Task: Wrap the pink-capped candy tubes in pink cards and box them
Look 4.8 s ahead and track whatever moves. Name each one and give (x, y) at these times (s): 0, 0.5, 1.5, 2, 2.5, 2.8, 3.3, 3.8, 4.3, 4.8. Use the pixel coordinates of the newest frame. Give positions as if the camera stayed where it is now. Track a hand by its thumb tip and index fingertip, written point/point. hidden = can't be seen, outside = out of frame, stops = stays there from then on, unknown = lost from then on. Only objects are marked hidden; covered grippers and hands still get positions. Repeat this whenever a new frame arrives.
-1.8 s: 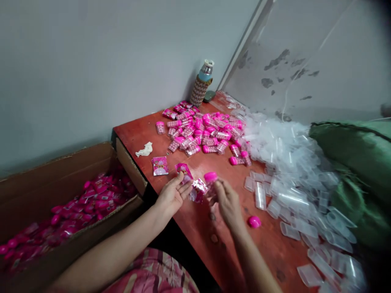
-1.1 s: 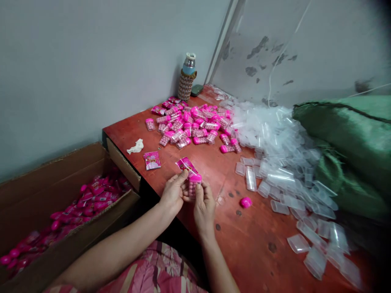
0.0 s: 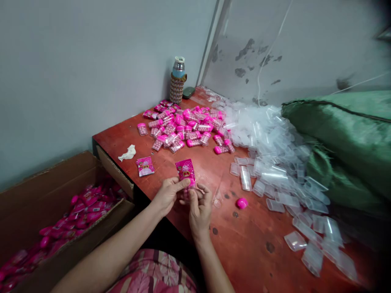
pink-capped candy tube: (189, 189) (186, 190) (181, 191) (184, 192) (179, 188) (87, 180) hidden hidden hidden hidden
pink printed wrapper card: (185, 170) (182, 173) (174, 174) (179, 175) (177, 183) (87, 183) hidden hidden hidden hidden
pink-capped candy tube: (221, 150) (221, 150) (221, 150) (221, 150) (221, 150) (221, 150) (221, 150) (221, 150) (220, 148) (202, 175)
pink printed wrapper card: hidden hidden hidden hidden hidden hidden hidden (190, 183) (171, 174) (167, 174)
left hand: (190, 180)/(191, 184) (188, 182)/(188, 189) (183, 182)/(183, 189) (182, 181)/(184, 189) (181, 190)/(184, 195) (109, 188)/(130, 172) (184, 185)/(187, 179) (188, 188)/(191, 190) (175, 178)/(173, 181) (168, 172)/(168, 174)
right hand: (193, 191)/(198, 185) (191, 194)/(196, 190) (188, 198)/(190, 191) (189, 201)/(190, 197) (185, 195)/(188, 194) (193, 191)/(193, 194) (201, 191)/(200, 193) (191, 185)/(194, 177) (219, 148)/(216, 145) (205, 173)/(204, 179)

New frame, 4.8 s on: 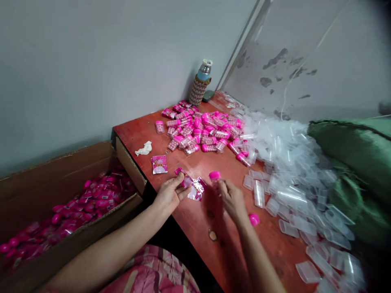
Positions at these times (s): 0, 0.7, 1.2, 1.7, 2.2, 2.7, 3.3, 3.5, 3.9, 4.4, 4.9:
pink-capped candy tube: (216, 183) (201, 200) (205, 201) (209, 204) (206, 201) (199, 203) (194, 201) (194, 201) (195, 205) (195, 204) (194, 197)
pink printed wrapper card: (182, 177) (194, 176) (199, 177) (202, 178) (200, 178) (196, 180) (195, 180) (195, 180) (198, 183) (196, 187) (192, 189)
left hand: (183, 175)/(182, 176) (198, 182)/(196, 180) (205, 188)/(201, 195) (208, 192)/(204, 198) (207, 190)/(204, 197) (203, 194)/(200, 198) (196, 190)/(196, 200) (197, 192)/(196, 202) (199, 195)/(199, 206) (200, 198)/(198, 209) (197, 201)/(196, 209)
right hand: (220, 181)/(218, 187) (203, 198)/(198, 196) (207, 200)/(199, 198) (209, 201)/(201, 200) (205, 203)/(204, 196) (202, 202)/(202, 198) (200, 201)/(201, 200) (201, 200)/(200, 202) (202, 204)/(201, 204) (203, 203)/(200, 205) (197, 206)/(200, 202)

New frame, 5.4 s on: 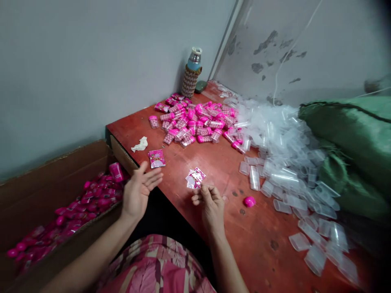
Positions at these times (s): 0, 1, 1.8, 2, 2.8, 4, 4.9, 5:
pink printed wrapper card: hidden (202, 175) (180, 168) (180, 166) (189, 167) (193, 174) hidden hidden
pink-capped candy tube: hidden hidden (234, 153) (224, 166) (196, 185) (195, 181) hidden hidden
left hand: (141, 172)/(153, 162) (201, 180)/(204, 182) (181, 170)/(179, 170) (180, 167)/(178, 167) (192, 170)/(191, 178) (197, 183)/(199, 190) (143, 145)/(142, 142) (143, 144)/(142, 144)
right hand: (203, 187)/(201, 188) (206, 179)/(210, 172) (232, 154)/(236, 156) (219, 166)/(220, 170) (194, 186)/(191, 188) (197, 187)/(201, 185) (199, 187)/(198, 192) (199, 187)/(197, 191)

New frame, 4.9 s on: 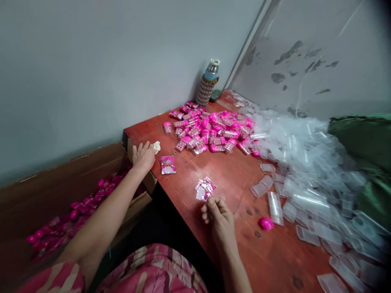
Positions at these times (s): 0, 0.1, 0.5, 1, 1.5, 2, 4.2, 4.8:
pink printed wrapper card: hidden hidden hidden (213, 188) (208, 184) (203, 181) (189, 176) (194, 175)
pink-capped candy tube: hidden hidden hidden hidden hidden hidden (227, 189) (201, 195)
left hand: (156, 151)/(155, 147) (155, 149)/(155, 149) (202, 187)/(206, 175) (207, 192)/(213, 186) (204, 187)/(205, 188) (202, 186)/(198, 189) (188, 174)/(187, 174) (196, 175)/(194, 180)
right hand: (210, 200)/(208, 205) (210, 200)/(208, 205) (222, 201)/(220, 206) (222, 193)/(222, 189) (213, 187)/(218, 180) (211, 185)/(215, 180) (227, 192)/(223, 198) (202, 201)/(198, 204)

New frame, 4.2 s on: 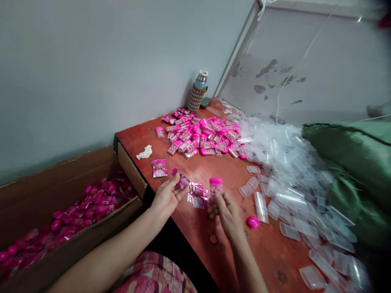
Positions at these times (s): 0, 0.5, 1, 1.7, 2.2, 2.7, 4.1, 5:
pink printed wrapper card: (180, 178) (185, 177) (190, 174) (193, 175) (193, 182) (182, 184) hidden hidden
pink-capped candy tube: (216, 190) (191, 195) (194, 193) (195, 194) (193, 194) (184, 190) hidden hidden
pink printed wrapper card: hidden hidden hidden hidden hidden hidden (199, 184) (175, 178)
left hand: (178, 176)/(178, 176) (186, 176)/(184, 181) (194, 182)/(193, 188) (197, 186)/(196, 193) (195, 193)/(194, 204) (188, 197)/(187, 205) (197, 189)/(199, 184) (178, 177)/(176, 179)
right hand: (216, 192)/(212, 198) (191, 201)/(188, 205) unknown

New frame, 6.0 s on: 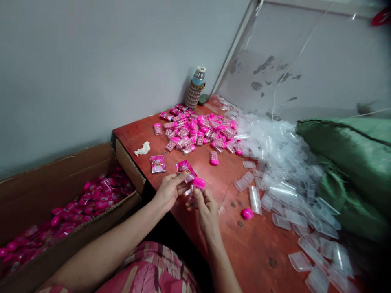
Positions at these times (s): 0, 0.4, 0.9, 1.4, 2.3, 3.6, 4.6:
pink-capped candy tube: (198, 190) (194, 191) (194, 191) (193, 194) (189, 188) hidden hidden
pink printed wrapper card: hidden hidden hidden hidden hidden (195, 186) (185, 179)
left hand: (188, 174)/(188, 176) (193, 176)/(192, 181) (196, 181)/(195, 188) (197, 185)/(195, 191) (189, 177)/(189, 182) (198, 196)/(201, 189) (186, 183)/(184, 187)

